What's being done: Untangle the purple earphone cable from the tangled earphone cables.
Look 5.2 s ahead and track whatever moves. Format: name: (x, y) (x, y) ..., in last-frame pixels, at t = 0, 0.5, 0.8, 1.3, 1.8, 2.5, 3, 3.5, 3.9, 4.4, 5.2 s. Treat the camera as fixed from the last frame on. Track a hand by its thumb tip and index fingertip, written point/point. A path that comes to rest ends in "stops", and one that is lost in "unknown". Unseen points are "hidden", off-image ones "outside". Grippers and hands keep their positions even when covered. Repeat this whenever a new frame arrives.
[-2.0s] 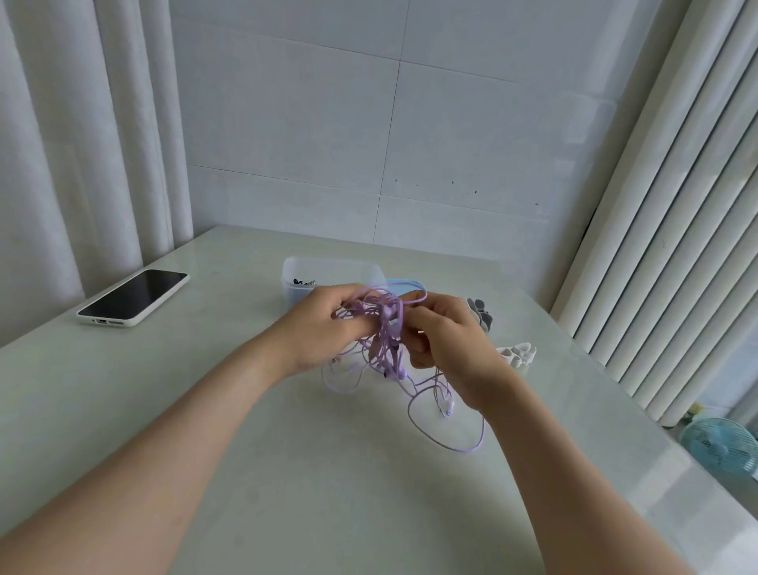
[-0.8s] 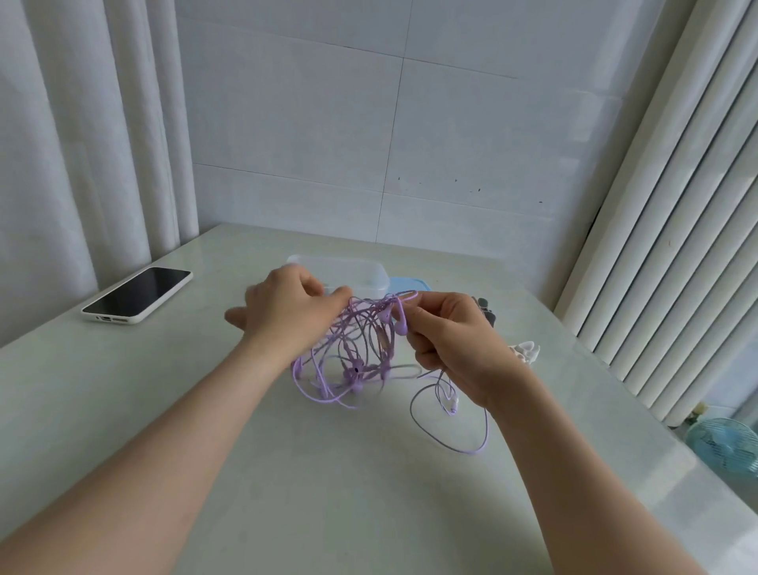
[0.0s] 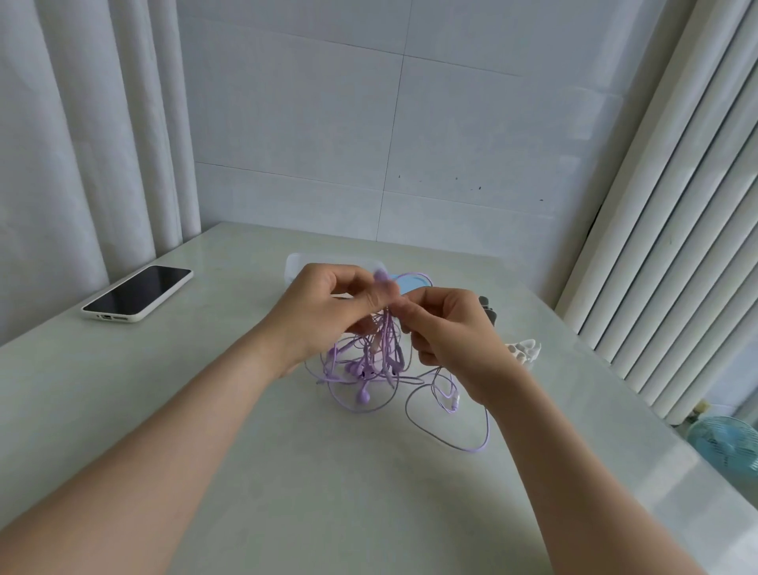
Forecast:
tangled bundle of purple earphones: (368, 352) (360, 353) (359, 349) (363, 352) (364, 348) (360, 351) (364, 351) (359, 348) (353, 345) (358, 344) (351, 338)
left hand: (397, 289)/(391, 298) (373, 285)/(363, 286) (371, 306)/(373, 296) (380, 307)/(385, 305) (363, 293)/(368, 298) (365, 303)/(370, 306) (388, 290)/(378, 315) (365, 302)/(371, 298) (335, 282)/(341, 294) (341, 291)/(346, 290) (348, 276)/(343, 292)
right hand: (393, 300)/(399, 326) (392, 310)/(390, 317) (399, 304)/(393, 313) (401, 307)/(394, 318) (404, 301)/(397, 319) (417, 299)/(400, 312) (409, 299)/(395, 308) (403, 303)/(391, 311) (403, 309)/(389, 315) (406, 324)/(388, 323) (379, 321)/(390, 332)

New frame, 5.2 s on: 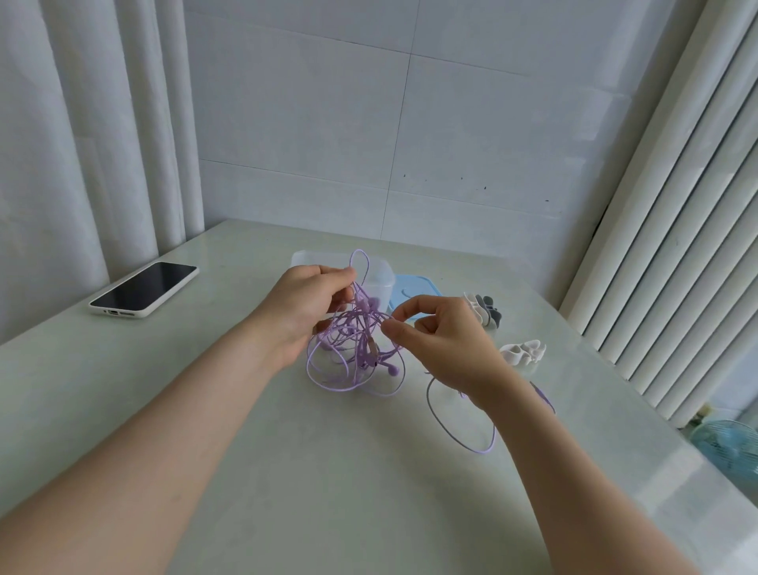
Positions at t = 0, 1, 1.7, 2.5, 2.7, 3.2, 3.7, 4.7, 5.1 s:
tangled bundle of purple earphones: (356, 337) (367, 352) (370, 351) (384, 326) (385, 342) (383, 343) (377, 347) (367, 353) (363, 364)
single purple earphone cable: (456, 405) (450, 400) (451, 400) (447, 391) (447, 392) (442, 390) (445, 391) (444, 395) (441, 398)
left hand: (354, 275)/(349, 291) (371, 321)/(354, 278) (351, 297)/(357, 274) (337, 295)/(360, 312) (404, 320)/(396, 297) (359, 310)/(375, 301) (358, 314)/(399, 314) (392, 294)/(375, 302) (399, 285)/(382, 313)
right hand: (385, 320)/(396, 331) (411, 319)/(396, 321) (403, 318)/(400, 325) (452, 276)/(437, 282) (445, 275)/(433, 285) (465, 271)/(449, 277) (481, 283)/(459, 288) (430, 283)/(425, 275) (395, 306)/(383, 306)

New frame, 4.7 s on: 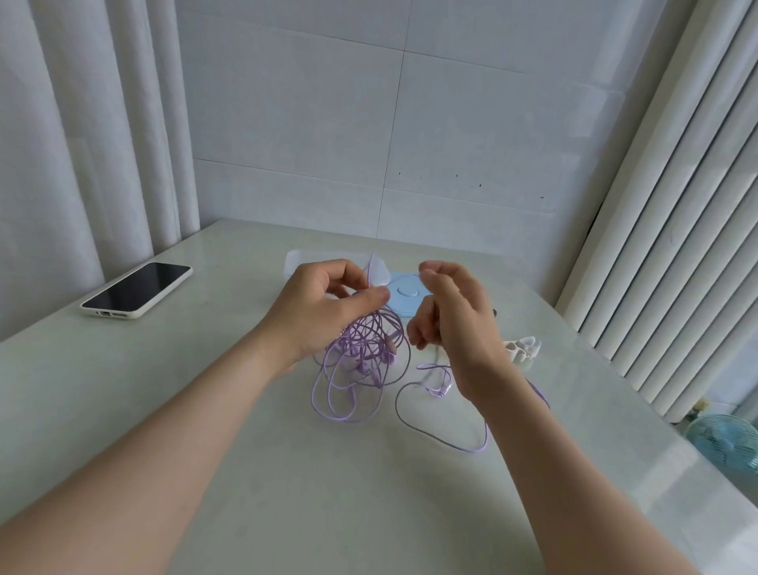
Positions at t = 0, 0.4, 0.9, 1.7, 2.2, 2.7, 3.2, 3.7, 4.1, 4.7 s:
tangled bundle of purple earphones: (361, 351) (357, 362) (357, 364) (366, 356) (363, 358) (350, 359) (360, 364) (357, 368) (358, 359) (369, 349)
left hand: (386, 291)/(369, 299) (392, 283)/(376, 311) (381, 270)/(366, 307) (389, 298)/(366, 298) (369, 292)/(359, 298) (378, 287)/(378, 297) (357, 316)/(378, 324) (388, 321)/(378, 318) (383, 301)/(378, 306) (376, 290)/(373, 303)
right hand: (424, 280)/(419, 273) (388, 304)/(376, 303) (386, 308)/(384, 327) (406, 298)/(403, 311) (446, 288)/(446, 287) (387, 308)/(381, 311) (396, 311)/(390, 312) (393, 307)/(385, 311) (407, 313)/(400, 303) (377, 306)/(380, 313)

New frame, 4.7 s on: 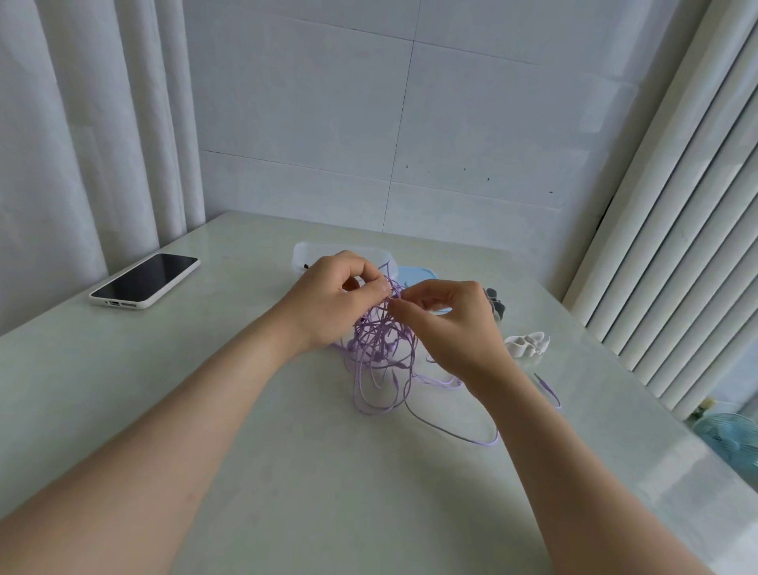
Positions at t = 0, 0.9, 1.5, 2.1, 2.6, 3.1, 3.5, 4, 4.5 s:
single purple earphone cable: (443, 391) (446, 401) (445, 402) (443, 390) (443, 390) (444, 386) (446, 376) (445, 370) (447, 365)
left hand: (386, 282)/(383, 296) (355, 262)/(363, 278) (367, 256)/(373, 279) (372, 287)/(378, 284) (352, 282)/(363, 288) (341, 275)/(354, 282) (357, 269)/(354, 280) (364, 281)/(348, 281) (397, 293)/(356, 265)
right hand: (388, 298)/(390, 306) (410, 307)/(405, 328) (390, 301)/(398, 308) (401, 290)/(408, 321) (403, 298)/(407, 326) (417, 296)/(412, 310) (441, 287)/(436, 296) (450, 275)/(438, 282) (448, 268)/(432, 274)

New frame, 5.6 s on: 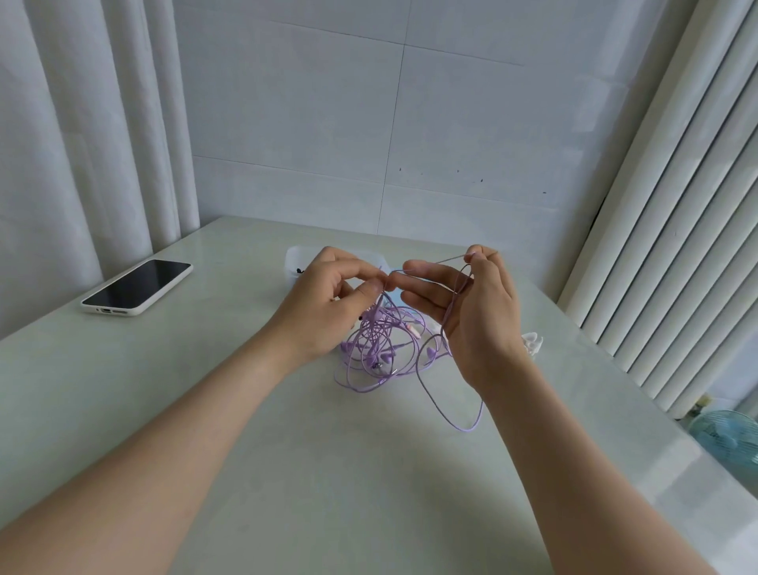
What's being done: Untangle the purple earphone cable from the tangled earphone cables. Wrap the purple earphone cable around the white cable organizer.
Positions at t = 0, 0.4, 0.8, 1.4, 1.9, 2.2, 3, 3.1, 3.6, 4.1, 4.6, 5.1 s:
tangled bundle of purple earphones: (379, 340) (380, 342) (376, 337) (371, 346) (357, 347) (303, 335) (296, 314) stops
single purple earphone cable: (441, 354) (443, 351) (444, 355) (442, 353) (443, 353) (442, 362) (440, 385) (441, 384) (446, 395) (445, 395) (443, 397) (438, 391)
white cable organizer: hidden hidden hidden (439, 333) (439, 333) (439, 333) (439, 333) (439, 333) (439, 333) (439, 333) (448, 336) (424, 311)
left hand: (376, 283)/(390, 284) (399, 311)/(388, 295) (381, 277)/(367, 283) (387, 262)/(376, 300) (336, 276)/(370, 286) (328, 302)/(313, 328) (385, 357)/(422, 363) (405, 353)/(423, 363) (406, 370)/(427, 391) (428, 349)/(449, 337) (442, 331)/(450, 312) (421, 309)/(413, 306)
right hand: (470, 258)/(464, 258) (471, 269)/(432, 266) (474, 286)/(432, 284) (479, 282)/(438, 273) (469, 257)/(457, 254) (448, 281)/(429, 282) (495, 338)/(461, 336) (511, 350)/(486, 343) (540, 373)/(537, 363) (507, 381)/(518, 371) (505, 336)/(505, 335) (449, 305)/(448, 293)

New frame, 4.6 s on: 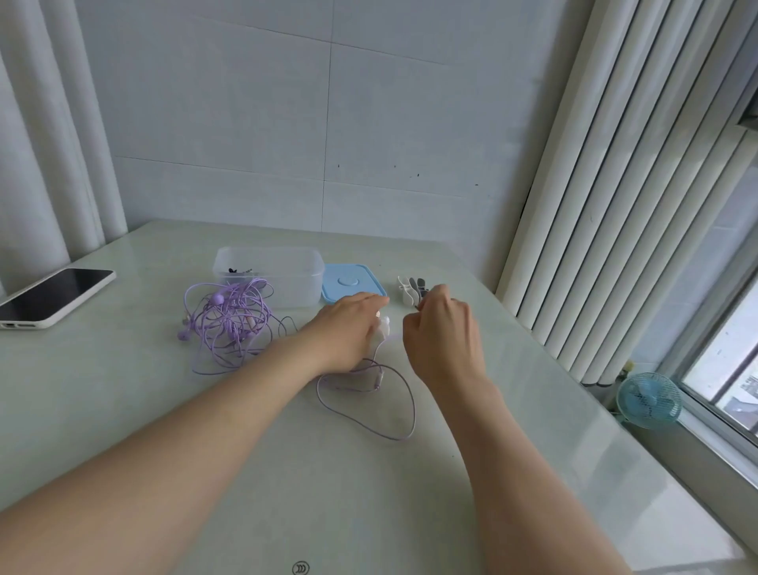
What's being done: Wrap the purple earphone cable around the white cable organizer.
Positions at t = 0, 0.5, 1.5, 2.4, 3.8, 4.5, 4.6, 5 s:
single purple earphone cable: (374, 381) (367, 376) (346, 374) stops
white cable organizer: (380, 324) (356, 301) (317, 272) (329, 275) (330, 267) (317, 282) (324, 290) (340, 295)
left hand: (374, 319)/(382, 301) (351, 299)/(345, 298) (312, 289)/(326, 287) (323, 265)/(333, 281) (315, 258)/(328, 261) (310, 276)/(310, 276) (319, 288)/(320, 287) (344, 293)/(347, 290)
right hand: (428, 318)/(428, 317) (374, 293)/(373, 282) (331, 276)/(334, 263) (314, 293)/(338, 274) (344, 273)/(356, 293) (334, 306)/(325, 305) (336, 296)/(332, 299) (354, 281)/(350, 286)

